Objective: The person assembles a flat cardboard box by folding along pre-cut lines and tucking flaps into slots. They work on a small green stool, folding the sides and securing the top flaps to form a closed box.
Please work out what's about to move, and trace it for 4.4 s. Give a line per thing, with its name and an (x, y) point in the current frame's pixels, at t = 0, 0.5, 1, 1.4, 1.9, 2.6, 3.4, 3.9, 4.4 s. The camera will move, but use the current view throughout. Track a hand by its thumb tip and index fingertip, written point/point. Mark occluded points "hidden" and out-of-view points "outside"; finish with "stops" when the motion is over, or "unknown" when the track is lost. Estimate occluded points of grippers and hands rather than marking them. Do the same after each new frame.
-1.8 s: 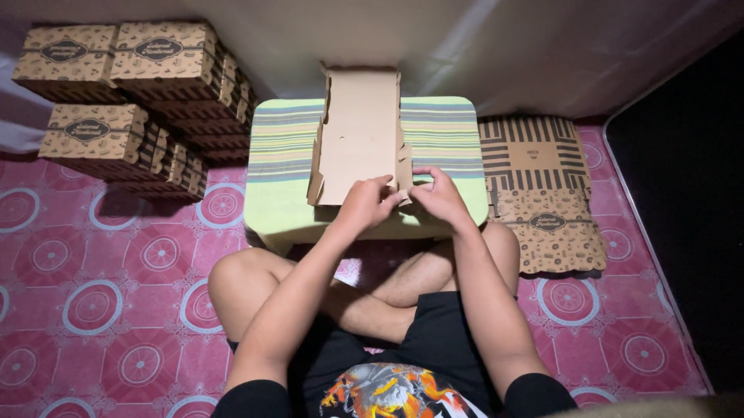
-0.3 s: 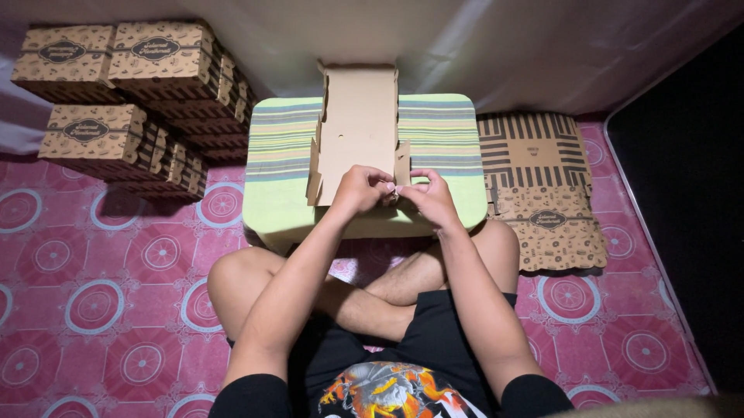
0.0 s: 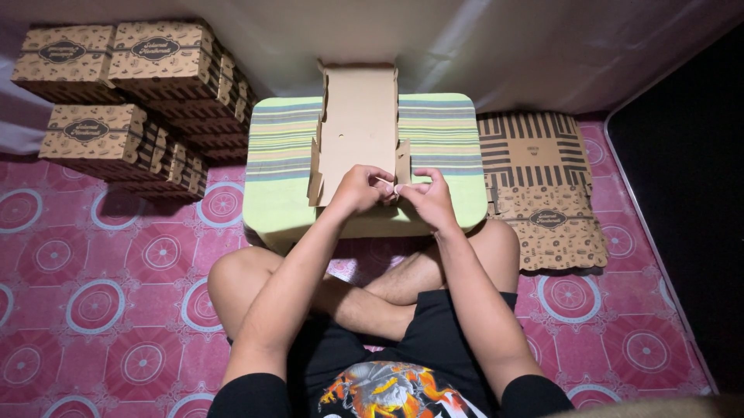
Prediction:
brown folding cardboard box: (359, 137) (358, 137) (359, 137) (358, 138) (358, 137) (362, 136) (363, 137) (377, 143) (384, 138)
left hand: (389, 191)/(394, 181) (392, 195)/(393, 183) (391, 196)/(394, 185) (392, 198)/(392, 184) (395, 191)/(395, 183) (395, 197)/(395, 188) (385, 169)/(390, 159) (353, 204)/(343, 196) (359, 199)/(342, 189)
right hand: (398, 188)/(415, 172) (399, 188)/(414, 176) (400, 189)/(412, 177) (398, 188)/(411, 179) (406, 188)/(408, 179) (403, 191)/(403, 181) (388, 201)/(396, 188) (402, 205)/(413, 184) (369, 212)/(367, 193)

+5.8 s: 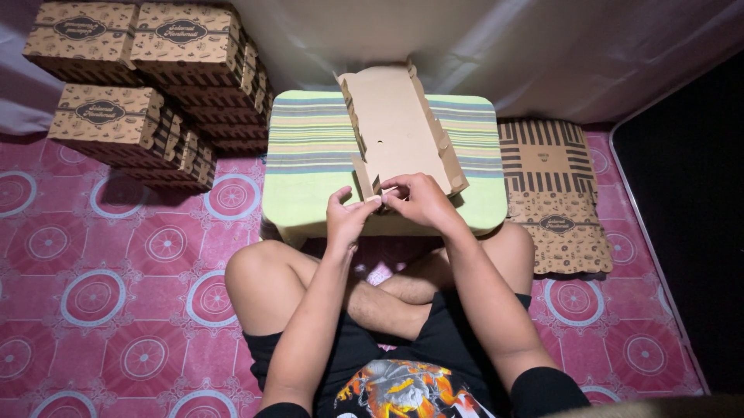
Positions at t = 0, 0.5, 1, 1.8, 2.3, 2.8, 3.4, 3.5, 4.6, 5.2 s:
left hand: (381, 200)/(348, 189) (380, 202)/(346, 188) (379, 198)/(352, 185) (376, 201)/(351, 184) (376, 201)/(351, 185) (366, 200)/(353, 187) (392, 228)/(389, 196) (386, 220)/(386, 197) (382, 221)/(377, 208) (364, 204)/(372, 205)
right hand: (389, 201)/(379, 188) (388, 200)/(379, 188) (385, 198)/(377, 190) (380, 202)/(378, 200) (381, 202)/(377, 198) (379, 203)/(375, 200) (385, 209)/(379, 191) (382, 206)/(380, 191) (385, 208)/(390, 192) (445, 170)/(453, 164)

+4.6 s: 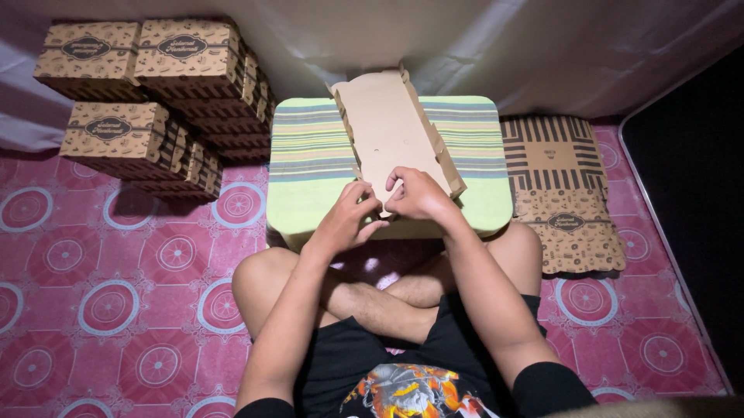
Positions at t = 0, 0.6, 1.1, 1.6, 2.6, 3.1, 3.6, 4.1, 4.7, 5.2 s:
brown folding cardboard box: (392, 142) (384, 145) (387, 148) (387, 146) (386, 147) (383, 150) (380, 148) (382, 149) (381, 151) (372, 174)
left hand: (383, 224)/(377, 211) (365, 207)/(373, 207) (353, 210)/(359, 210) (352, 200)/(343, 175) (352, 205)/(347, 188) (343, 210)/(320, 182) (345, 161)/(328, 157) (341, 134)/(337, 143) (354, 147)/(340, 143) (322, 175)/(321, 173)
right hand: (385, 210)/(389, 194) (443, 170)/(452, 163) (438, 195)/(441, 184) (362, 209)/(362, 192) (364, 208)/(362, 190) (431, 166)/(446, 155) (428, 163)/(430, 152) (417, 146)/(410, 141) (411, 146)/(421, 138) (419, 183)/(416, 151)

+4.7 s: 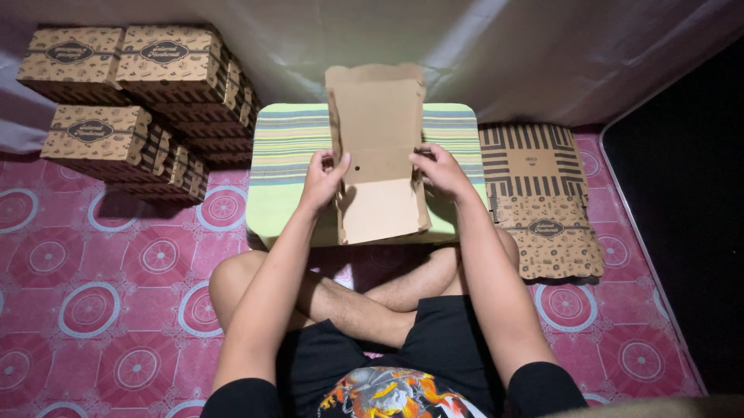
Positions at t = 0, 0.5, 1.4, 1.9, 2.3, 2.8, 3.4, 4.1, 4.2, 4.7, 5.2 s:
brown folding cardboard box: (379, 160) (369, 183) (356, 171) (348, 179) (353, 194) (357, 200) (355, 194) (357, 184) (359, 183) (359, 179) (387, 184)
left hand: (352, 155)/(338, 151) (321, 183)/(319, 181) (394, 177)/(395, 173) (390, 191)/(383, 191) (364, 211)/(357, 224) (384, 182)/(388, 183) (370, 204)/(367, 201) (387, 195)/(383, 204) (390, 195)/(382, 199) (392, 194)/(383, 199) (338, 190)/(327, 184)
right hand: (408, 155)/(418, 148) (416, 192)/(413, 160) (399, 189)/(403, 167) (401, 184)/(408, 166) (401, 185)/(410, 169) (403, 189)/(410, 174) (405, 189)/(412, 172) (413, 187)/(412, 170) (402, 198)/(409, 171) (400, 192)/(411, 173) (437, 175)/(433, 171)

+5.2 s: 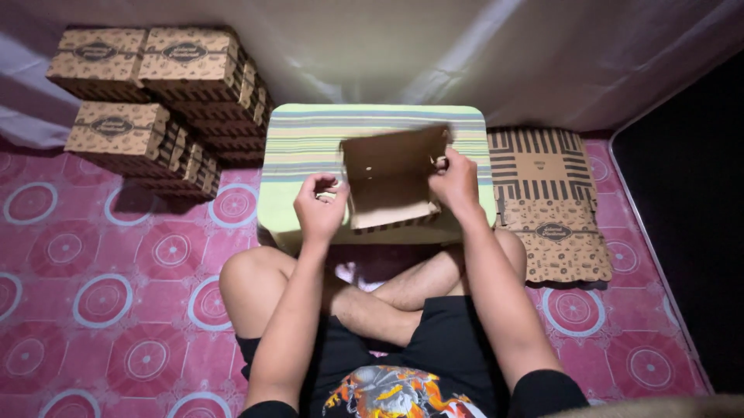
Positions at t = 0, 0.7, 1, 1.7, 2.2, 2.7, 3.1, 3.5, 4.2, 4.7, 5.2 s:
brown folding cardboard box: (392, 180) (391, 191) (393, 186) (398, 183) (395, 184) (395, 188) (393, 190) (392, 190) (394, 190) (394, 189) (398, 166)
left hand: (343, 184)/(333, 179) (341, 187)/(329, 179) (339, 186)/(327, 179) (346, 178)/(319, 179) (345, 178)/(315, 178) (344, 181)/(313, 174) (343, 183)/(313, 176) (341, 184)/(317, 177) (342, 184)/(321, 171) (333, 184)/(336, 174) (340, 189)/(339, 169)
right hand: (441, 173)/(437, 169) (359, 204)/(373, 207) (347, 150)/(366, 176) (345, 183)/(362, 180) (337, 167)/(368, 177) (344, 185)/(364, 187) (347, 190)/(367, 195) (340, 191)/(361, 195) (342, 190)/(367, 202) (347, 185)/(361, 188) (359, 181)/(361, 174)

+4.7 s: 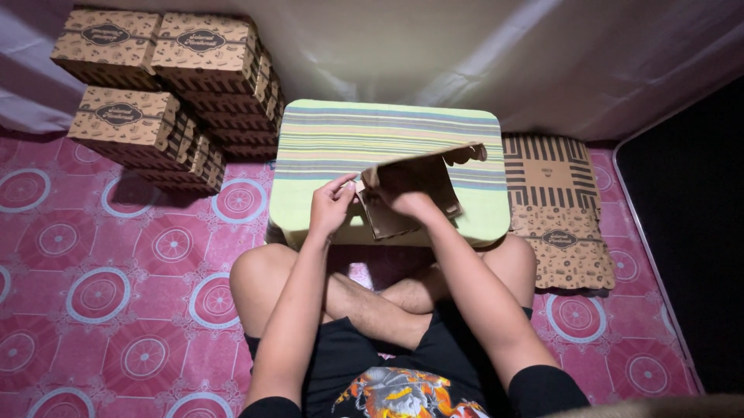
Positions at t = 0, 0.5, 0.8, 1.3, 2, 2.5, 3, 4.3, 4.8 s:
brown folding cardboard box: (413, 192) (417, 169) (417, 169) (420, 169) (422, 179) (427, 186) (402, 160) (406, 171) (403, 178)
left hand: (351, 185)/(354, 174) (358, 189)/(358, 169) (363, 189)/(364, 169) (370, 192)/(368, 180) (363, 188)/(364, 179) (376, 194)/(375, 173) (351, 135)/(354, 143) (454, 141)/(460, 120) (395, 148)/(387, 130)
right hand: (366, 186)/(378, 189) (376, 182)/(377, 174) (379, 182)/(377, 175) (384, 183)/(386, 176) (364, 201)/(381, 207) (473, 178)/(497, 172) (459, 147)/(455, 144) (471, 142)/(463, 130) (471, 145)/(466, 140)

